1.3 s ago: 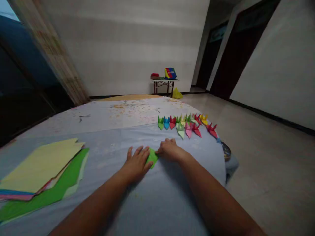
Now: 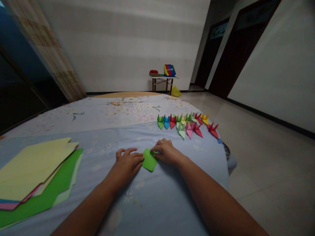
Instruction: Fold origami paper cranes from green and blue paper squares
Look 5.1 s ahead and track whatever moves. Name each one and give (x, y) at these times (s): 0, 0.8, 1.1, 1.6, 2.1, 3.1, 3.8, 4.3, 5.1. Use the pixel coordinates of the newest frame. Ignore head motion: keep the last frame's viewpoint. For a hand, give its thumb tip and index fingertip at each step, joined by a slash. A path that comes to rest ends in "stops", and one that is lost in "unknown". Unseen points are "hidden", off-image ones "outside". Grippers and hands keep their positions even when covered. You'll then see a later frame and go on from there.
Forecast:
folded green origami paper: (149, 161) (149, 161) (148, 162) (149, 162) (148, 162) (147, 162) (150, 160) (148, 160) (141, 154)
left hand: (141, 164)/(146, 160) (150, 171)/(150, 161) (152, 171)/(151, 160) (150, 171)/(151, 162) (153, 173)/(150, 161) (151, 180)/(151, 168) (144, 169)/(148, 163) (143, 162)/(143, 152) (142, 152)/(141, 152)
right hand: (155, 156)/(150, 152) (150, 156)/(146, 150) (149, 156)/(146, 152) (150, 157)/(145, 153) (150, 155)/(145, 151) (151, 156)/(146, 149) (158, 156)/(154, 147) (152, 158)/(154, 153) (149, 150)/(151, 148)

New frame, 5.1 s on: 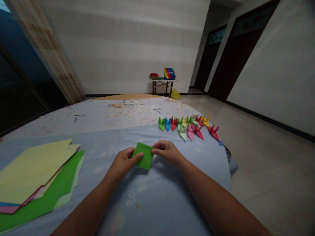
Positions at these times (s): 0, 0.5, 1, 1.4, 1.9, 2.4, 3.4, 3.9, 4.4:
folded green origami paper: (143, 156) (143, 157) (142, 158) (143, 158) (146, 161) (150, 162) stops
left hand: (144, 154)/(144, 154) (145, 154)/(145, 155) (141, 148)/(143, 151) (141, 148)/(141, 151) (140, 154)/(138, 148) (147, 164)/(150, 156) (149, 172)/(150, 157) (145, 167)/(151, 161) (145, 168)/(151, 161)
right hand: (151, 152)/(153, 150) (151, 151)/(153, 152) (152, 152)/(153, 152) (152, 152)/(153, 152) (154, 155)/(155, 156) (156, 157)/(155, 155) (156, 159)/(157, 159) (158, 165)/(152, 160) (159, 165)/(154, 163)

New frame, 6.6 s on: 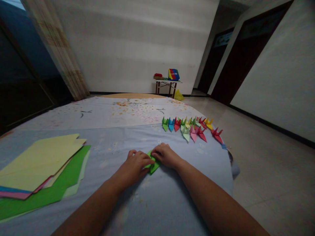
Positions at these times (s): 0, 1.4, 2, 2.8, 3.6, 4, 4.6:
left hand: (149, 170)/(156, 166) (150, 170)/(152, 170) (149, 171)/(150, 170) (151, 172)/(156, 170) (150, 172)/(156, 170) (149, 173)/(157, 170) (144, 175)/(155, 173)

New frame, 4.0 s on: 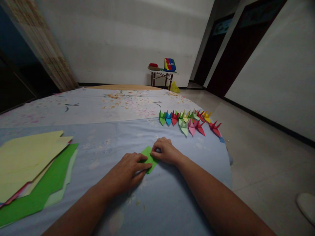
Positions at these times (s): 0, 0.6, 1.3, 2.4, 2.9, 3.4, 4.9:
left hand: (145, 172)/(154, 168) (141, 174)/(152, 171) (141, 176)/(152, 173) (140, 178)/(153, 177) (141, 178)/(153, 177) (140, 178)/(153, 177) (145, 169)/(147, 159)
right hand: (152, 154)/(154, 153) (152, 154)/(154, 153) (152, 154)/(154, 153) (152, 154)/(153, 150) (151, 160)/(152, 149) (153, 154)/(154, 149) (149, 165)/(149, 156)

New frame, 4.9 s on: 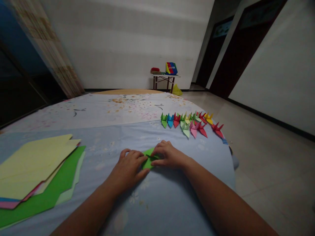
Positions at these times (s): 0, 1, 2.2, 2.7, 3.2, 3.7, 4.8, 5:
left hand: (148, 170)/(149, 161) (144, 163)/(146, 163) (144, 162)/(148, 160) (142, 169)/(149, 162) (136, 172)/(149, 162) (133, 176)/(149, 164) (130, 185)/(148, 171) (129, 184)/(150, 173)

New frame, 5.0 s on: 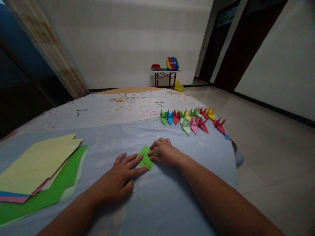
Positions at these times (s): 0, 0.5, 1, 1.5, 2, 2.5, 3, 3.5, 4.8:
left hand: (129, 181)/(148, 170) (129, 181)/(150, 171) (128, 182)/(150, 171) (130, 187)/(151, 171) (130, 184)/(149, 170) (135, 177)/(145, 160) (135, 187)/(150, 170) (140, 183)/(150, 172) (139, 184)/(152, 170)

